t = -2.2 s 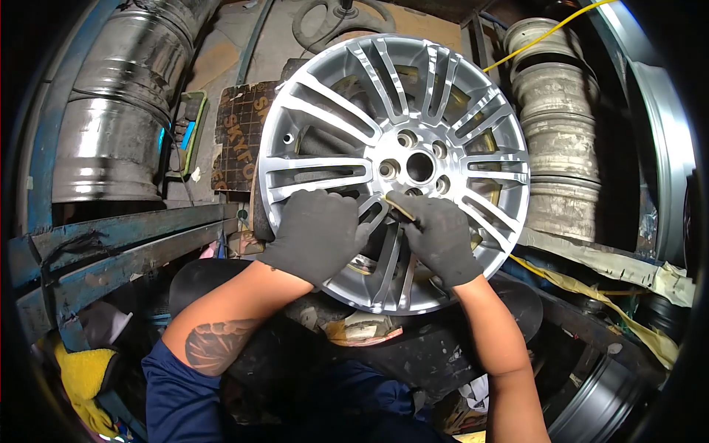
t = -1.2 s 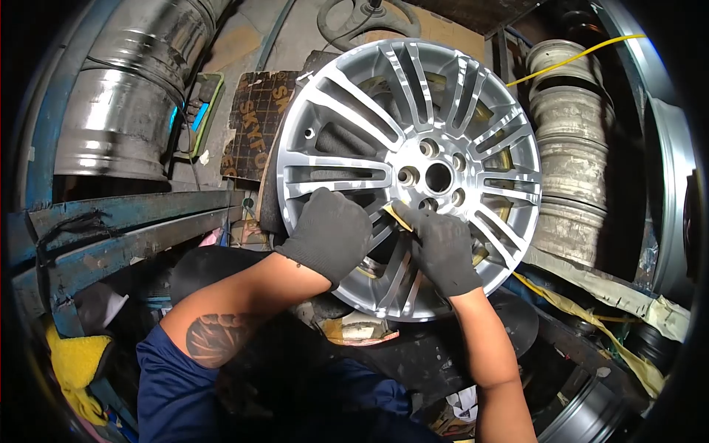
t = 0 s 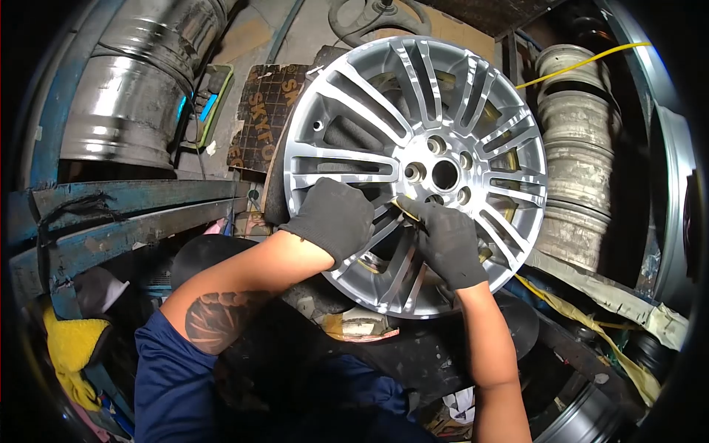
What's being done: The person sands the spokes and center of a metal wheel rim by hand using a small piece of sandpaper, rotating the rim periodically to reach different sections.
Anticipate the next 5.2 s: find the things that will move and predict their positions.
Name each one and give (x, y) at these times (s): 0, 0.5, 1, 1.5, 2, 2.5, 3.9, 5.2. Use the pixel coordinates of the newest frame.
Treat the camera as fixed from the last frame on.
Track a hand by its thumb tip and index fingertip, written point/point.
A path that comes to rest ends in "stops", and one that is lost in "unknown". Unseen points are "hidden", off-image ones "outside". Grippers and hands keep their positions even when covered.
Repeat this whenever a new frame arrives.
small yellow sandpaper piece: (407, 210) (424, 205) (372, 217) (354, 231) (538, 242) (550, 220) (419, 224) (413, 226)
left hand: (370, 226)/(345, 222) (363, 232)/(369, 205) (350, 160)/(347, 149) (370, 117)/(367, 86) (350, 70)/(346, 64) (334, 73)/(343, 79) outside (390, 370)/(390, 364)
right hand: (422, 224)/(402, 198) (435, 219)/(420, 190) (388, 233)/(375, 200) (389, 238)/(376, 216) (539, 246)/(526, 245) (553, 217)/(542, 225) (422, 246)/(415, 226) (415, 248)/(420, 233)

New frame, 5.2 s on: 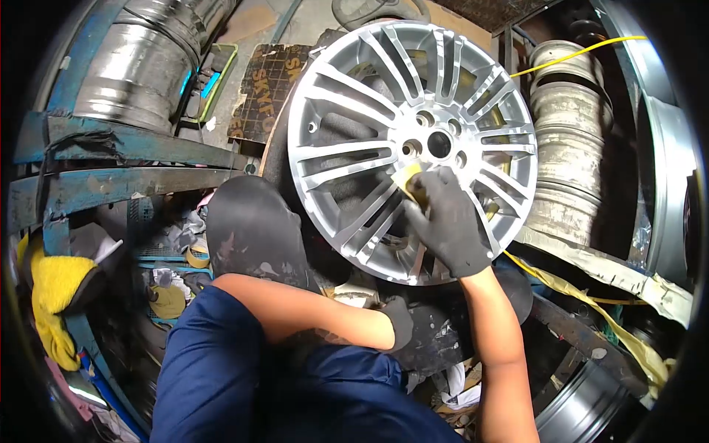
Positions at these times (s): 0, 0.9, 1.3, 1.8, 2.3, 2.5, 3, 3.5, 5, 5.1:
small yellow sandpaper piece: (408, 179) (379, 189) (343, 224) (352, 215) (368, 201) (385, 189) (349, 219) (342, 226) hidden hidden
left hand: (383, 340)/(383, 335) (391, 317)/(392, 310) (392, 318)/(395, 307) (385, 323)/(389, 313) (386, 324)/(393, 311) (379, 328)/(383, 317) (385, 324)/(389, 313) (391, 317)/(394, 309) outside outside
right hand: (410, 201)/(415, 187) (376, 219)/(374, 194) (352, 229)/(351, 221) (355, 232)/(352, 218) (366, 226)/(362, 214) (376, 207)/(372, 198) (357, 233)/(355, 216) (361, 227)/(367, 216) (415, 205)/(416, 197) (414, 207)/(415, 197)

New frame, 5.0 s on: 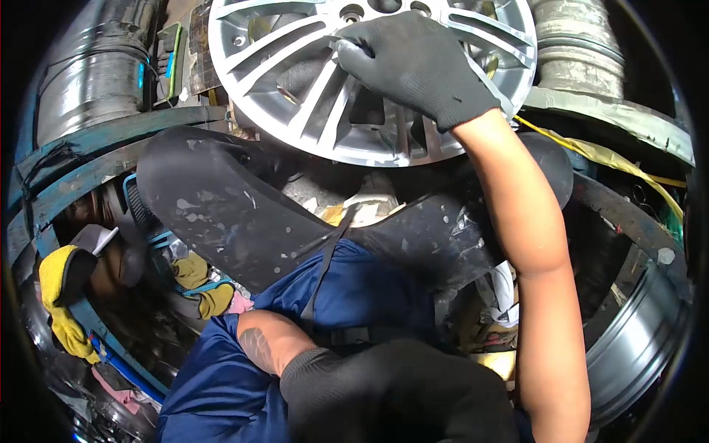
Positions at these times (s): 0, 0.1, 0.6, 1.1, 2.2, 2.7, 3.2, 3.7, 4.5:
small yellow sandpaper piece: hidden hidden hidden (313, 48) (296, 93) (301, 77) (310, 59) (315, 47) (315, 54)
left hand: outside outside outside outside (398, 218)/(399, 212) (384, 222)/(386, 216) stops
right hand: (343, 52)/(354, 50) (344, 54)/(353, 50) (347, 49)/(354, 47) (344, 65)/(319, 48) (328, 114)/(288, 90) (319, 113)/(291, 85) (315, 103)/(294, 76) (315, 84)/(305, 61) (341, 87)/(306, 59)

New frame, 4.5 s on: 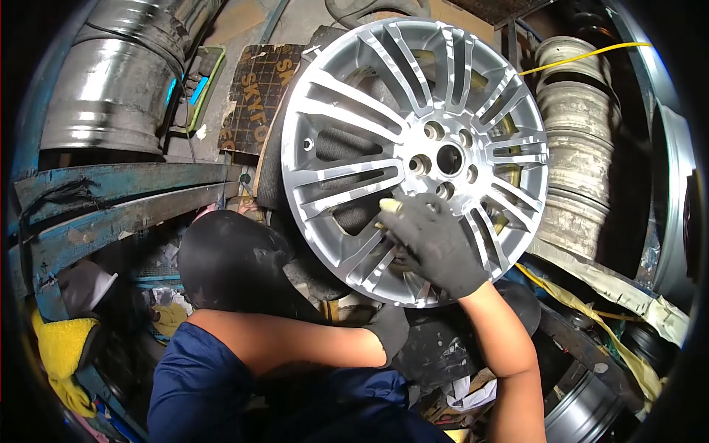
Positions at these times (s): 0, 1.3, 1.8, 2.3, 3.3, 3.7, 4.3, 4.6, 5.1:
small yellow sandpaper piece: (389, 208) (386, 212) (369, 231) (377, 225) (437, 218) (406, 218) (374, 242) (362, 256) (391, 222)
left hand: (389, 335)/(386, 330) (388, 336)/(386, 331) (389, 334)/(386, 328) (395, 331)/(397, 323) (390, 334)/(388, 330) (390, 337)/(388, 332) (394, 335)/(395, 326) (402, 326)/(401, 319) (392, 331)/(389, 329)
right hand: (399, 245)/(383, 215) (403, 238)/(384, 216) (385, 257)/(370, 226) (383, 262)/(371, 227) (432, 221)/(430, 221) (415, 233)/(411, 203) (389, 266)/(366, 234) (383, 270)/(365, 239) (405, 249)/(393, 204)

